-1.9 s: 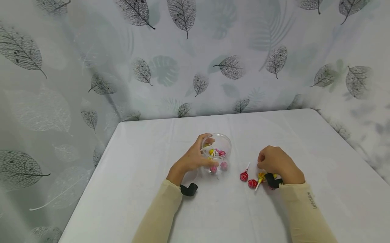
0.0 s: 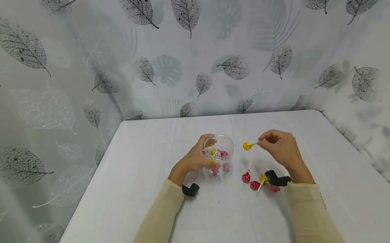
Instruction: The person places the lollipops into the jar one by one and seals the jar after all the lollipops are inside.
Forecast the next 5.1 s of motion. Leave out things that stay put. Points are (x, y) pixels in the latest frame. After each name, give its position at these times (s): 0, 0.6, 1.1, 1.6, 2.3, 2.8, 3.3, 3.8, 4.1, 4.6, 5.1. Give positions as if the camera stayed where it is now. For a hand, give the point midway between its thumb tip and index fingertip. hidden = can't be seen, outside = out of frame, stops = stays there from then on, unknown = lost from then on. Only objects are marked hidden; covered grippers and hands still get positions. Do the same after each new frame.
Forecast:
yellow lollipop: (248, 146) (245, 143) (242, 141) (237, 143) (231, 145) (219, 157) stops
right hand: (261, 141) (259, 138) (258, 137) (253, 138) (245, 140) (239, 141) (248, 144) (263, 155) (271, 166) (271, 174) (272, 175)

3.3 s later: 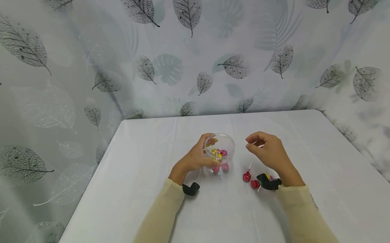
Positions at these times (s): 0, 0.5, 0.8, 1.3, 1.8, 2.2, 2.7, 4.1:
pink lollipop: (272, 178) (272, 178) (272, 178) (272, 178) (276, 188) (277, 186) (266, 168) (254, 149)
right hand: (249, 143) (264, 155) (271, 166) (272, 173) (272, 175) (274, 174) (275, 165) (269, 143)

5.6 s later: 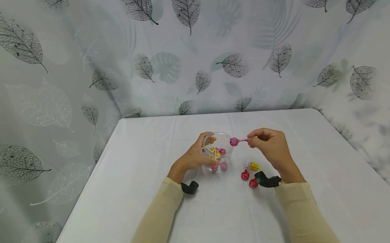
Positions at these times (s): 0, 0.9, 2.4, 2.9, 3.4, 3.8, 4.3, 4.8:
pink lollipop: (235, 142) (227, 146) (222, 152) stops
yellow lollipop: (255, 167) (255, 167) (255, 167) (254, 168) (253, 167) (253, 163) (252, 155) (250, 149)
right hand: (250, 137) (241, 141) (259, 157) (261, 169) (261, 168) (261, 162) (260, 153) (259, 149)

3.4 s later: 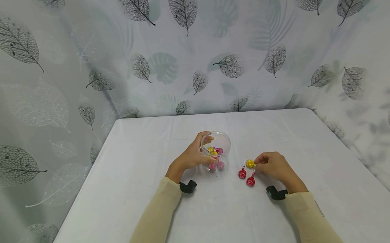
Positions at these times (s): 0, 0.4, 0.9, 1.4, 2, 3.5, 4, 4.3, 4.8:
yellow lollipop: (250, 164) (250, 161) (250, 153) (248, 148) (245, 143) (231, 139) (227, 142) (224, 144) (222, 147)
right hand: (258, 167) (258, 161) (257, 152) (256, 148) (254, 142) (239, 139) (235, 141) (232, 143) (229, 144)

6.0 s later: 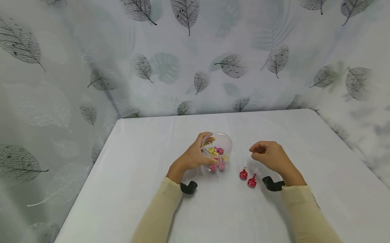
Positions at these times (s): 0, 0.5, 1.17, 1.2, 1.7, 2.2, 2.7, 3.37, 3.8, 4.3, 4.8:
red lollipop: (252, 182) (252, 182) (251, 181) (251, 181) (252, 181) (252, 175) (251, 170) (249, 163) (248, 159) (246, 156) (246, 153)
right hand: (253, 153) (259, 170) (264, 176) (265, 176) (261, 171) (262, 167) (262, 162) (262, 157) (262, 152) (261, 149) (262, 147)

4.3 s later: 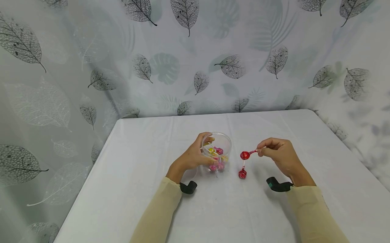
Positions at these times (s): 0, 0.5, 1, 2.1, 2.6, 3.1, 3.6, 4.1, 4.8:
red lollipop: (246, 155) (245, 152) (244, 149) (236, 144) (231, 142) (226, 142) (222, 141) (218, 140) (217, 150)
right hand: (261, 149) (261, 147) (260, 143) (252, 139) (247, 138) (242, 137) (238, 136) (233, 136) (232, 132)

